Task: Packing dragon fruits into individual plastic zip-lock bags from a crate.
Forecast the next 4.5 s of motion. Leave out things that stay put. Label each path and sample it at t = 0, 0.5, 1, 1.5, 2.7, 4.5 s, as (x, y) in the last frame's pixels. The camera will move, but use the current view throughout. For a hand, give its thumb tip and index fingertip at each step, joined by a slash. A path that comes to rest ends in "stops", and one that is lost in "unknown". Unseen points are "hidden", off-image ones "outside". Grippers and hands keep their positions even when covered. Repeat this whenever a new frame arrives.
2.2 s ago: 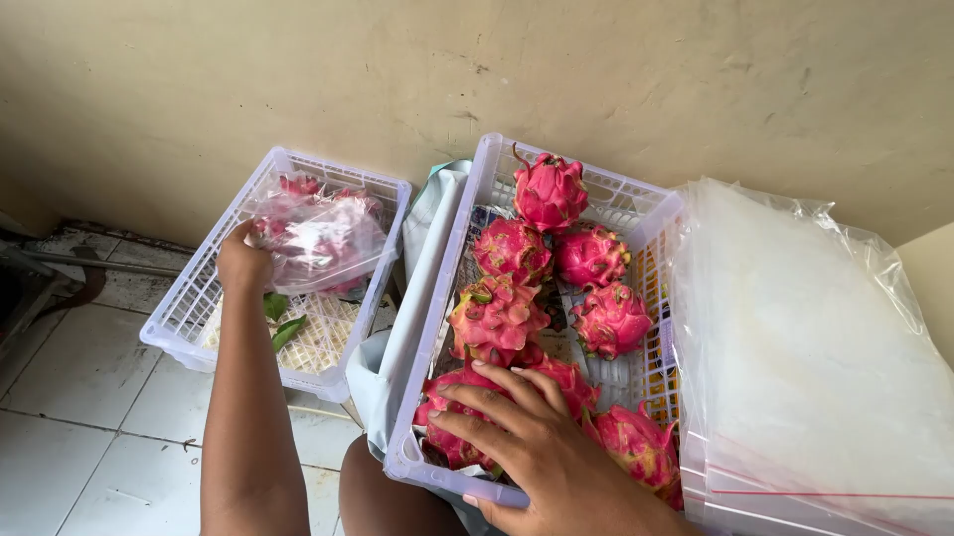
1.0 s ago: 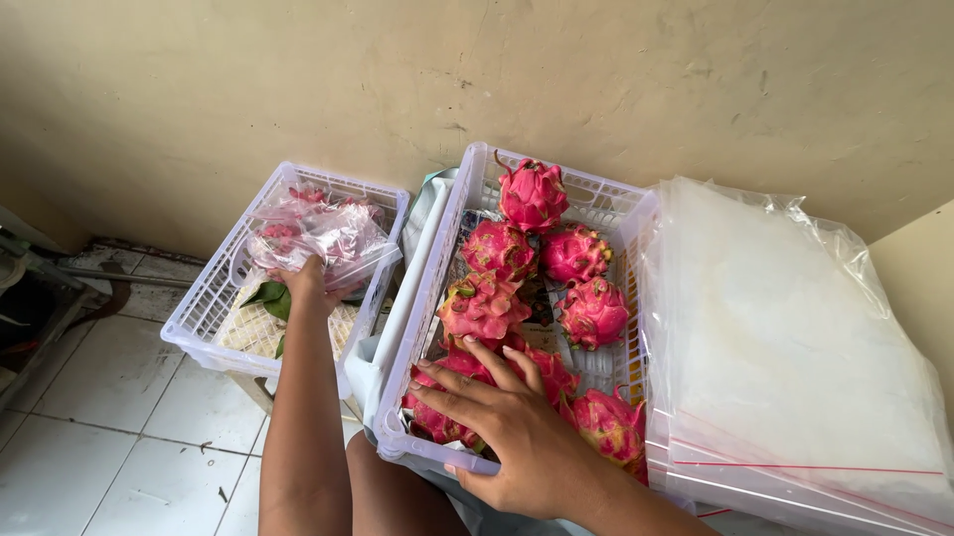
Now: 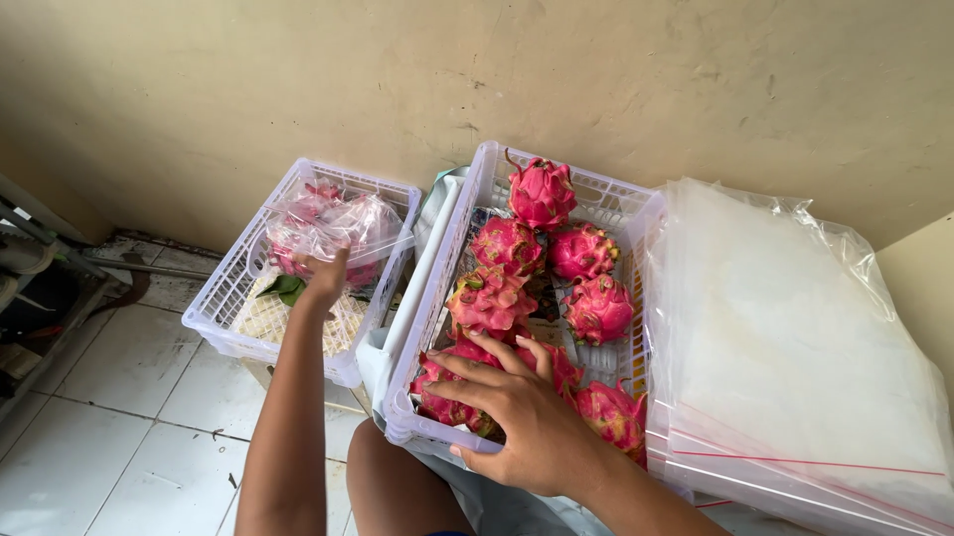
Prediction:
left hand: (346, 240)/(291, 256) (355, 324)/(347, 348) (339, 328)/(344, 297) (365, 401)/(356, 369) (284, 361)/(309, 351) outside/(514, 528)
right hand: (456, 457)/(427, 393) (460, 453)/(436, 403) (457, 454)/(437, 405) (463, 460)/(448, 404) (460, 453)/(439, 382) (826, 515)/(809, 490)

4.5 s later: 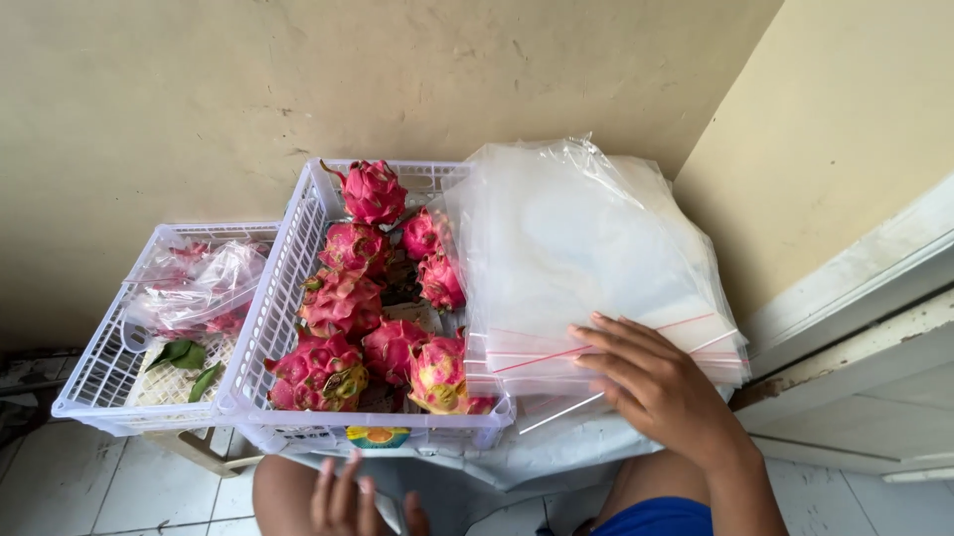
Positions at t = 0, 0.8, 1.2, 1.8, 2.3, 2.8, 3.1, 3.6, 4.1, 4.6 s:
clear zip-lock bag with white seal: (566, 275) (562, 265) (532, 254) (542, 247) (554, 245) (569, 248) (577, 254) (576, 248) (531, 250) (538, 232)
left hand: (414, 494)/(366, 480) (497, 304)/(491, 310) (537, 330)/(511, 328) (456, 299)/(382, 261) (485, 295)/(470, 319) (485, 319)/(474, 344) (516, 346)/(491, 370) (525, 373)/(515, 386) (536, 372)/(528, 377) (453, 328)/(450, 318)
right hand: (595, 377)/(576, 361) (623, 348)/(595, 323) (571, 329)/(587, 338) (646, 326)/(617, 338) (678, 338)/(624, 271) (556, 347)/(520, 330) (573, 273)/(582, 200) (537, 221)/(587, 146) (485, 266)/(485, 146) (510, 360)/(506, 322)

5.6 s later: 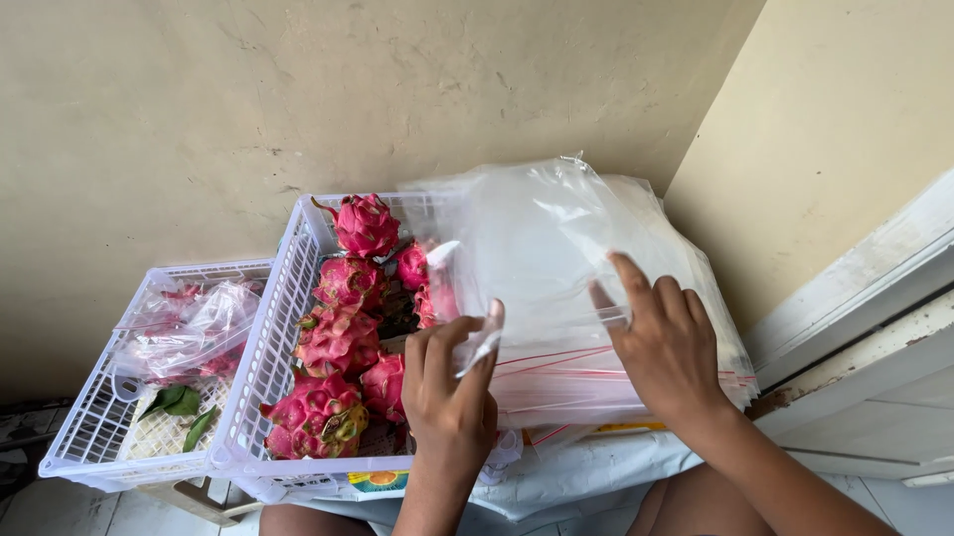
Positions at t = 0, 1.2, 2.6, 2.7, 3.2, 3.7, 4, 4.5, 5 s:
clear zip-lock bag with white seal: (525, 261) (485, 278) (375, 314) (365, 299) (274, 282) (313, 286) (354, 290) (352, 286) (340, 276)
left hand: (465, 355)/(494, 309) (437, 374)/(487, 329) (282, 364)/(302, 357) (283, 370)/(291, 348) (264, 368)/(215, 352) (266, 370)/(205, 315) (301, 363)/(286, 333) (302, 359)/(276, 322) (294, 353)/(255, 312)
right hand: (596, 291)/(614, 255) (598, 320)/(559, 307) (474, 294)/(483, 311) (473, 307)/(455, 298) (428, 413)/(413, 377) (450, 460)/(410, 375) (444, 465)/(419, 394) (443, 461)/(408, 382) (449, 459)/(395, 368)

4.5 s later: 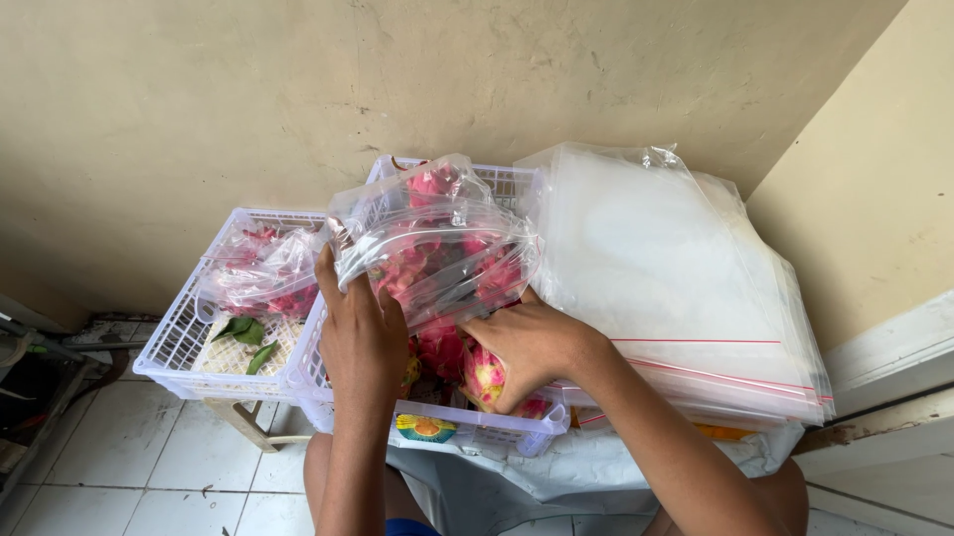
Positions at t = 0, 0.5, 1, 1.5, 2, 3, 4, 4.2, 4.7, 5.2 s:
clear zip-lock bag with white seal: (432, 243) (423, 231) (416, 229) (410, 213) (439, 247) (443, 269) (462, 279) (448, 282) (458, 289) (445, 280)
pink and yellow dragon fruit: (489, 372) (491, 367) (483, 337) (463, 365) (436, 298) (422, 257) (444, 247) (429, 244) (450, 257) (458, 247)
left hand: (379, 303)/(361, 265) (373, 296)/(344, 252) (372, 292)/(334, 244) (386, 285)/(365, 298) (386, 317)/(398, 282) (420, 332)/(429, 354) (397, 324)/(416, 310) (397, 334)/(411, 309) (390, 315)/(406, 296) (355, 317)/(381, 311)
right hand: (498, 419)/(471, 342) (503, 419)/(460, 327) (495, 397)/(468, 295) (479, 422)/(435, 326) (427, 319)/(407, 326) (433, 290)/(447, 272) (434, 277)/(427, 240) (413, 267)/(418, 208) (425, 268)/(458, 231) (412, 337)/(429, 274)

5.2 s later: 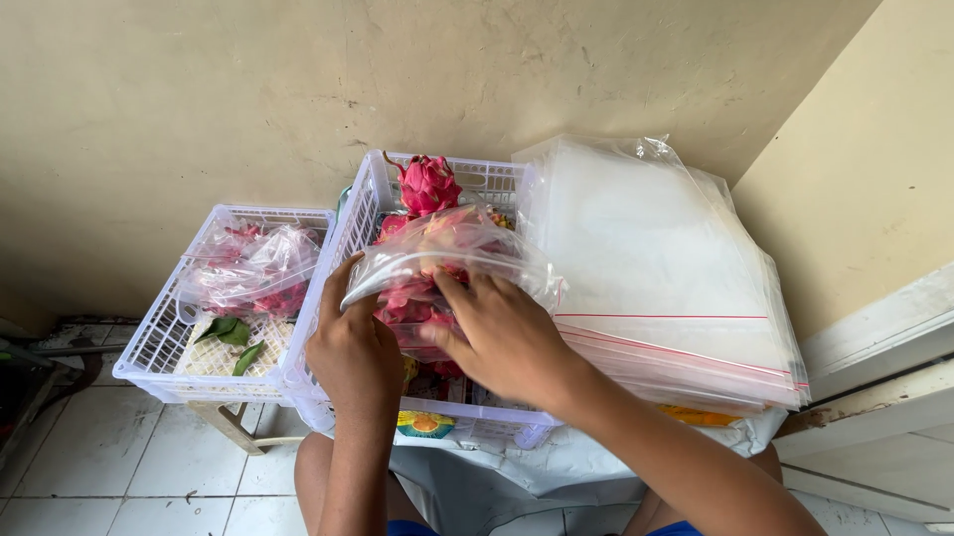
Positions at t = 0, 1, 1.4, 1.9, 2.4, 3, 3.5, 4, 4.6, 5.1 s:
large pink dragon fruit: (401, 365) (401, 365) (401, 365) (401, 365) (401, 365) (401, 365) (401, 365) (401, 365) (376, 366) (376, 365)
left hand: (358, 311)/(384, 305) (379, 320)/(419, 302) (421, 301)/(420, 305) (424, 295)/(421, 300) (366, 299)/(380, 294) (350, 279)/(374, 266) (366, 287)/(369, 267) (370, 269)/(365, 270) stops
right hand: (418, 330)/(431, 267) (519, 320)/(511, 296) (548, 281)/(540, 285) (504, 297)/(502, 282) (532, 279)/(505, 264) (528, 259)/(514, 255) (523, 258)/(500, 246) (446, 357)/(428, 359) (379, 390)/(375, 343) (380, 382)/(380, 338)

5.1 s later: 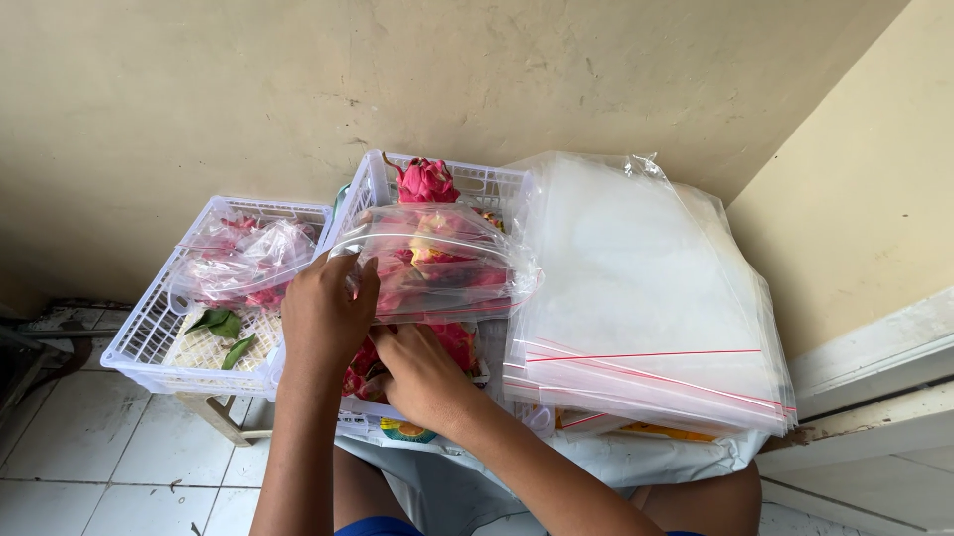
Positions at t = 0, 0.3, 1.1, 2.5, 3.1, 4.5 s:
clear zip-lock bag with white seal: (435, 264) (437, 255) (434, 259) (440, 247) (409, 263) (401, 278)
large pink dragon fruit: (365, 368) (369, 360) (365, 366) (431, 313) (401, 254) (405, 282)
left hand: (367, 271)/(359, 270) (363, 265)/(357, 276) (363, 258)/(359, 235) (376, 300)/(355, 198) (352, 289)/(362, 218) (345, 292)/(333, 204)
right hand: (368, 384)/(370, 341) (367, 389)/(375, 330) (361, 400)/(371, 364) (465, 291)/(447, 241) (409, 297)/(383, 240) (444, 307)/(404, 240)

